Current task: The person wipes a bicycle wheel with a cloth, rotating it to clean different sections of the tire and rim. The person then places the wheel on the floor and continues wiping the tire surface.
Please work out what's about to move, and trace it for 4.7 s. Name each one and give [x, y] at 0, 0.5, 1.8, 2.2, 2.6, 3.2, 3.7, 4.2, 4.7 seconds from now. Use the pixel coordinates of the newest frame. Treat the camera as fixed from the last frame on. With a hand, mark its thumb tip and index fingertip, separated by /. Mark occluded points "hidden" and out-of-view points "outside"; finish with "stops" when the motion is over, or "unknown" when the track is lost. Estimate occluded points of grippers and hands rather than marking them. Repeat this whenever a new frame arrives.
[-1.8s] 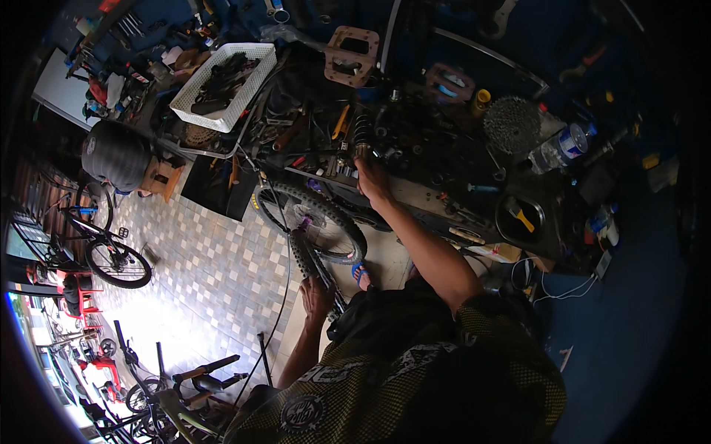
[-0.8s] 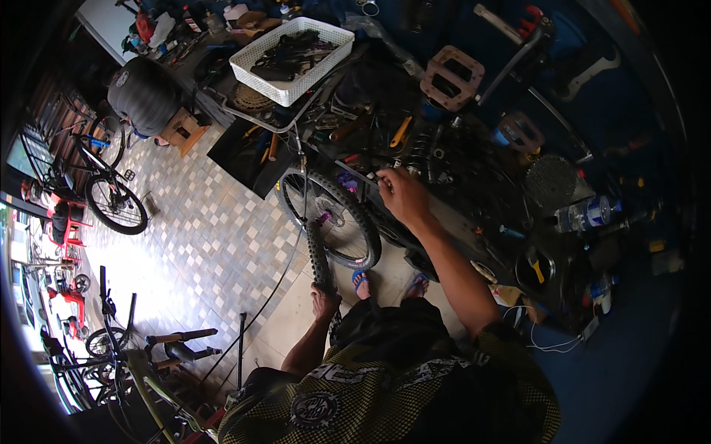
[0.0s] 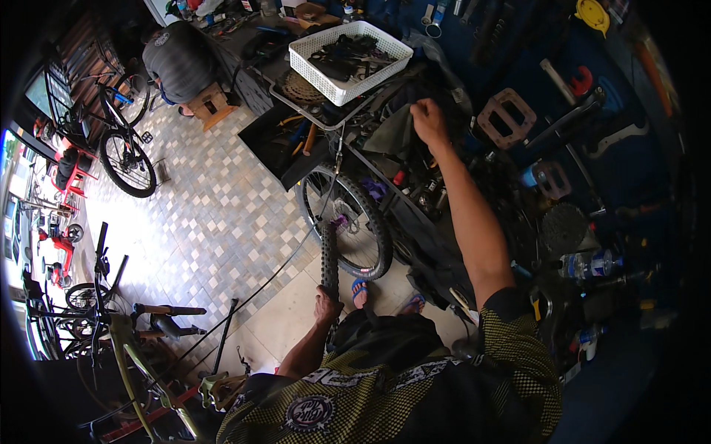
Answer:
black knobby bicycle wheel with purple hub: [330, 277] [330, 279] [330, 278] [327, 279] [321, 303] [338, 380] [399, 439] [417, 431] [412, 431]
dark olive cloth: [394, 131] [404, 123] [423, 76] [420, 127] [404, 299] [422, 342] [454, 365] [464, 318] [429, 326]
left hand: [342, 305]/[322, 290] [342, 305]/[323, 291] [341, 304]/[324, 291] [337, 303]/[319, 292] [325, 315]/[308, 305] [288, 414]/[262, 387] outside outside outside
right hand: [411, 106]/[414, 107] [425, 83]/[425, 85] [453, 22]/[452, 22] [434, 103]/[426, 120] [423, 289]/[425, 275] [448, 343]/[441, 335] [461, 372]/[465, 353] [464, 357]/[464, 343] [431, 348]/[434, 320]

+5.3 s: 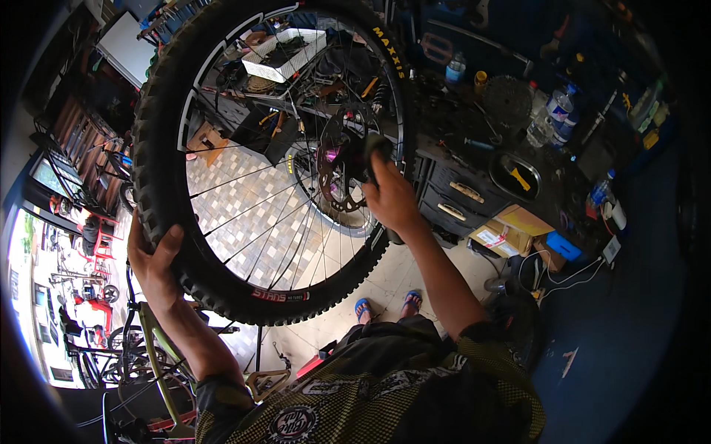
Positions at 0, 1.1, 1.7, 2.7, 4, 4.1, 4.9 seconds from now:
black knobby bicycle wheel with purple hub: [300, 161] [301, 159] [300, 162] [301, 170] [297, 172] [294, 173] [290, 173]
dark olive cloth: [378, 159] [372, 208] [373, 168] [380, 174] [375, 179] [391, 224] [421, 239]
left hand: [177, 228]/[157, 197] [174, 226]/[157, 200] [181, 232]/[156, 205] [194, 246]/[160, 212] [197, 248]/[161, 216] [198, 248]/[163, 215] [198, 246]/[166, 211]
right hand: [368, 186]/[374, 153] [371, 213]/[367, 178] [387, 184]/[367, 162] [385, 190]/[376, 171] [381, 185]/[373, 166] [383, 175]/[377, 164] [406, 175]/[402, 184]

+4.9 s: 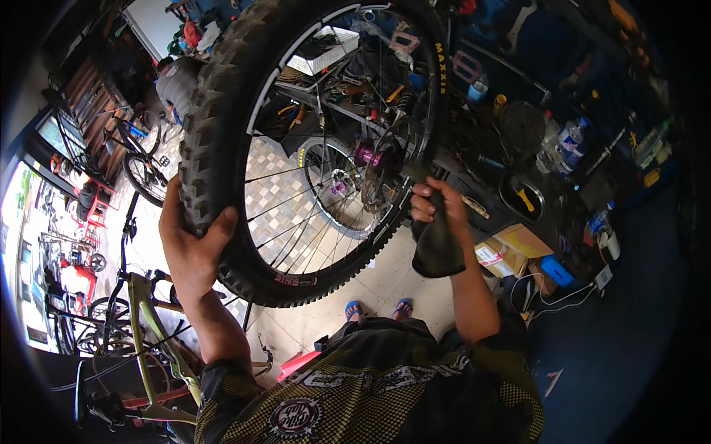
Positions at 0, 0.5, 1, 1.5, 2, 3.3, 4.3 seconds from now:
black knobby bicycle wheel with purple hub: [336, 153] [337, 154] [343, 157] [316, 221] [310, 278] [286, 274] [347, 153]
dark olive cloth: [435, 239] [402, 176] [398, 225] [473, 314] [472, 334] [474, 314] [450, 298]
left hand: [230, 210]/[197, 171] [223, 208]/[192, 170] [228, 204]/[192, 170] [239, 229]/[233, 179] [304, 284]/[317, 273] [266, 275]/[252, 258] [217, 226]/[182, 177]
right hand: [429, 178]/[424, 185] [405, 193]/[395, 170] [415, 183]/[414, 194] [491, 289]/[488, 291] [484, 317]/[483, 310] [467, 312]/[466, 306] [452, 281]/[451, 272]

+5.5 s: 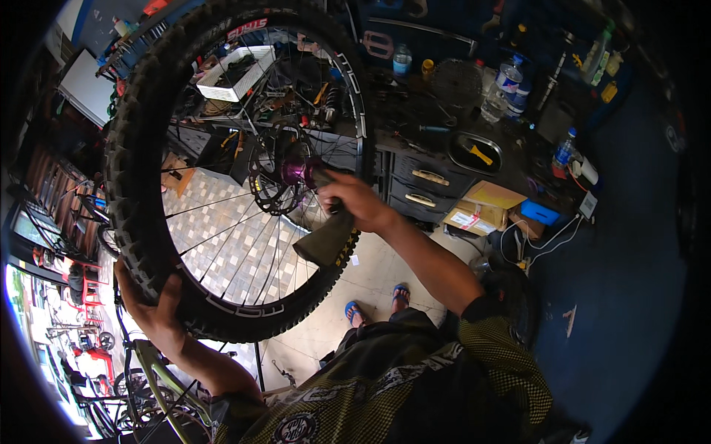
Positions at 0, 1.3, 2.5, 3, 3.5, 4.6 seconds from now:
dark olive cloth: [328, 231] [387, 234] [318, 252] [323, 187] [341, 202] [322, 200]
left hand: [170, 278]/[129, 249] [180, 286]/[136, 255] [175, 280]/[139, 254] [177, 281]/[141, 252] [175, 279]/[143, 254] [177, 284]/[141, 259]
right hand: [328, 192]/[321, 188] [357, 183]/[362, 197] [308, 222]/[312, 193] [325, 187]/[312, 176] [329, 198]/[325, 180] [324, 217]/[311, 194]

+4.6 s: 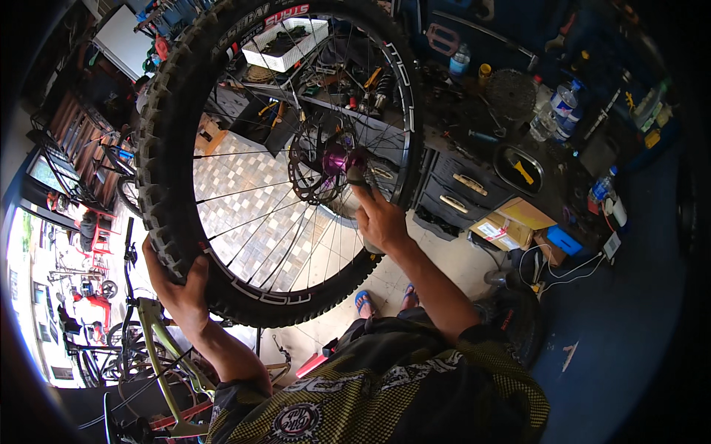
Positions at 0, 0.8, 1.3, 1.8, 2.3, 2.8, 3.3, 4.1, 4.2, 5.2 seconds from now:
dark olive cloth: [362, 189] [375, 171] [398, 217] [382, 229] [381, 168] [397, 218] [367, 227] [389, 167] [400, 164] [395, 187]
left hand: [198, 259]/[161, 227] [207, 268]/[166, 237] [211, 271]/[168, 236] [216, 278]/[167, 243] [221, 286]/[172, 251] [217, 279]/[168, 247] [218, 279]/[168, 245] [215, 275]/[167, 237] [215, 274]/[167, 236] [217, 278]/[170, 243]
right hand: [362, 207]/[352, 182] [381, 181]/[368, 167] [409, 166]/[394, 167] [379, 176]/[371, 184] [374, 175]/[382, 171] [415, 169]/[400, 177] [383, 185]/[377, 193] [395, 176]/[383, 169] [400, 174]/[389, 167] [388, 188]/[389, 175]

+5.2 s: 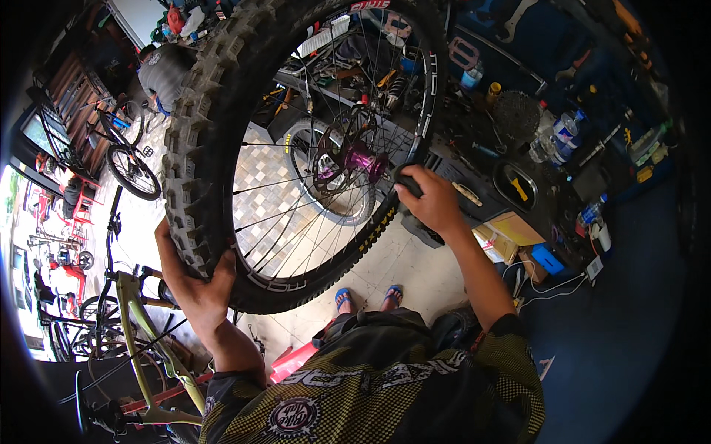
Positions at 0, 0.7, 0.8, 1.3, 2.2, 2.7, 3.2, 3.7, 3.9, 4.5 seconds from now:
black knobby bicycle wheel with purple hub: [330, 157] [330, 158] [329, 159] [332, 160] [339, 162] [340, 160] [336, 164] [386, 258] [401, 269] [446, 253]
dark olive cloth: [408, 185] [389, 229] [396, 212] [389, 226] [399, 199] [390, 220] [430, 240] [455, 331] [452, 340] [465, 357]
left hand: [224, 256]/[176, 212] [225, 258]/[177, 214] [224, 258]/[176, 213] [226, 259]/[177, 216] [227, 261]/[176, 219] [226, 263]/[177, 223] [210, 267]/[151, 234] [367, 254]/[377, 230] [396, 270]/[408, 252] [433, 251]/[450, 243]
right hand: [401, 186]/[403, 174] [392, 175]/[384, 170] [390, 181]/[385, 171] [389, 182]/[389, 172] [390, 187]/[386, 174] [387, 190]/[383, 170] [437, 218]/[436, 203] [459, 308]/[463, 298] [456, 334]/[459, 328] [457, 364]/[461, 359]

